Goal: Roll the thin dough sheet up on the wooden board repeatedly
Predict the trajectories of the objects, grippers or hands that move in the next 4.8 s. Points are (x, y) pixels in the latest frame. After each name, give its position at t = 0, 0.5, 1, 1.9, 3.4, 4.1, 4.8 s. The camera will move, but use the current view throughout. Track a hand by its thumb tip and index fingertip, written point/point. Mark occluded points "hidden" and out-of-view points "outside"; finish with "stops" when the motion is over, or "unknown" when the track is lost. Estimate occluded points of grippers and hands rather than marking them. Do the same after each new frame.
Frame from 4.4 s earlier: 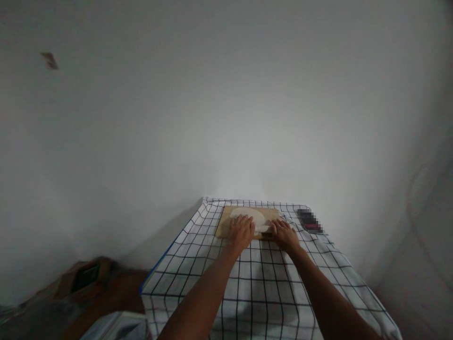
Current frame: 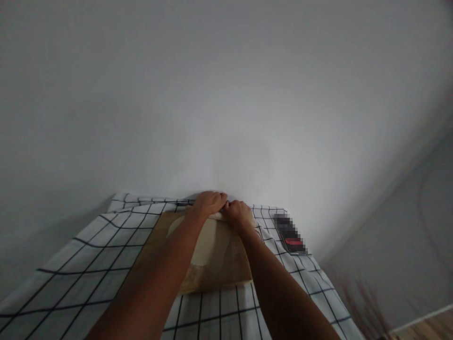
thin pale dough sheet: (203, 237) (203, 237) (203, 237) (203, 237) (203, 237) (180, 205) (128, 134)
wooden rolling pin: (219, 215) (220, 216) (220, 229) (216, 261) (216, 247) (249, 226) (258, 230)
left hand: (224, 202)/(221, 201) (224, 205)/(221, 206) (222, 216)/(217, 217) (218, 259)/(213, 242) (178, 262)/(180, 248) unknown
right hand: (227, 201)/(231, 209) (227, 205)/(229, 211) (228, 220)/(227, 224) (226, 263)/(227, 245) (233, 266)/(230, 253) (258, 254)/(253, 239) (266, 255)/(258, 240)

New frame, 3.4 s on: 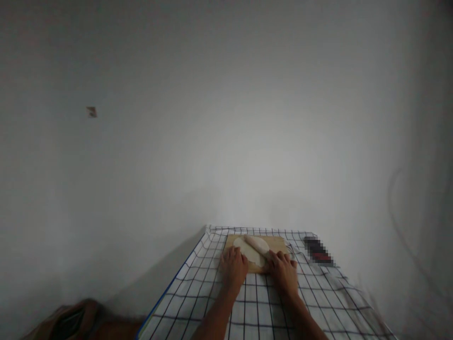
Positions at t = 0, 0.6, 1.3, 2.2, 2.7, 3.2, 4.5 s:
thin pale dough sheet: (251, 250) (239, 225) (224, 194) (245, 246) (246, 244) (251, 247) (257, 250)
wooden rolling pin: (260, 248) (277, 235) (283, 237) (282, 236) (282, 236) (282, 236) (259, 254)
right hand: (272, 259)/(269, 253) (284, 250)/(282, 245) (289, 250)/(286, 246) (287, 250)/(286, 247) (288, 250)/(286, 248) (287, 249)/(286, 248) (269, 263)/(267, 258)

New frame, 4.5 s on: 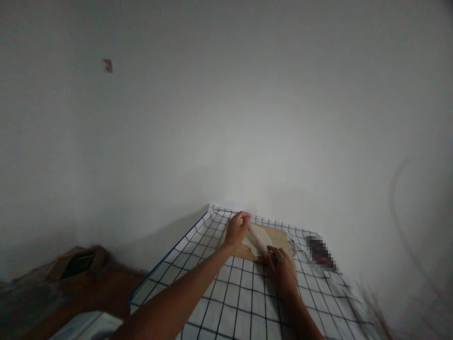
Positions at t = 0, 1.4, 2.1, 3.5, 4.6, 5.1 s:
wooden rolling pin: (259, 242) (263, 243) (264, 242) (262, 237) (259, 237) (257, 229)
left hand: (246, 217)/(253, 215) (258, 227)/(260, 225) (257, 229)/(259, 226) (257, 223)/(257, 223) (254, 227)/(253, 226) (253, 216)/(249, 220)
right hand: (268, 253)/(266, 247) (276, 240)/(273, 238) (277, 234)/(275, 238) (274, 231)/(272, 231) (269, 226)/(268, 228) (267, 215)/(267, 220)

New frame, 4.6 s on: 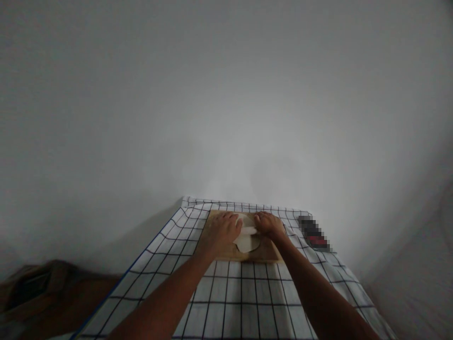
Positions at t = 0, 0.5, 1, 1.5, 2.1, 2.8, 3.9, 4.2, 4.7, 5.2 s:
wooden rolling pin: (247, 230) (244, 220) (246, 224) (246, 234) (242, 246) (275, 222) (275, 235) (273, 234) (275, 236) (289, 226)
left hand: (240, 221)/(239, 219) (238, 207)/(234, 211) (237, 214)/(236, 213) (236, 231)/(238, 227) (228, 247)/(234, 239) (225, 249)/(225, 229) (224, 252)/(228, 242) (225, 252)/(228, 242) (237, 263)/(247, 256) (281, 260)/(289, 257)
right hand: (257, 216)/(256, 218) (254, 202)/(255, 207) (258, 211)/(259, 213) (258, 229)/(259, 231) (257, 250)/(254, 246) (288, 251)/(285, 237) (282, 252)/(284, 242) (277, 252)/(282, 246) (279, 252)/(281, 247) (298, 247)/(287, 242)

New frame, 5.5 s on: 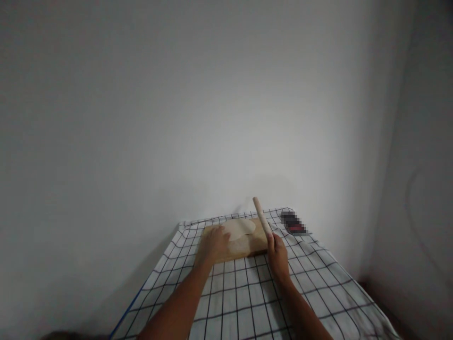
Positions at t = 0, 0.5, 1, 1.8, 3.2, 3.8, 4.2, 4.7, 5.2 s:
wooden rolling pin: (263, 220) (261, 220) (259, 223) (239, 235) (236, 249) (241, 234) (238, 240) stops
right hand: (272, 235)/(267, 234) (271, 235)/(266, 235) (269, 237)/(264, 237) (252, 234)/(251, 234) (245, 255)/(242, 247) (255, 236)/(251, 237) (251, 238)/(247, 242) (250, 239)/(246, 237) (251, 238)/(248, 234)

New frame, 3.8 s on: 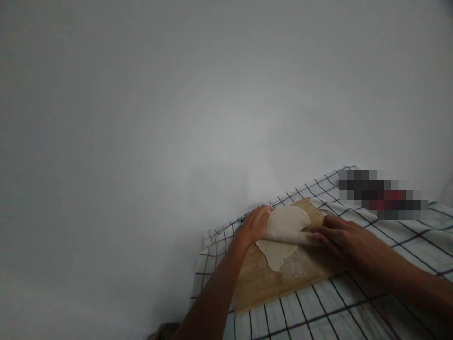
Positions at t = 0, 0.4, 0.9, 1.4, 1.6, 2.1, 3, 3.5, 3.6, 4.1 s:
wooden rolling pin: (290, 237) (286, 247) (289, 250) (293, 248) (292, 253) (293, 258) (291, 233) (296, 240) (297, 240) (285, 234)
right hand: (317, 239)/(306, 236) (311, 246)/(304, 248) (310, 246)/(298, 239) (311, 242)/(299, 233) (309, 249)/(298, 237) (311, 246)/(300, 240) (320, 226)/(311, 222) (321, 228)/(319, 230) (322, 227)/(319, 229) (294, 225)/(290, 218)

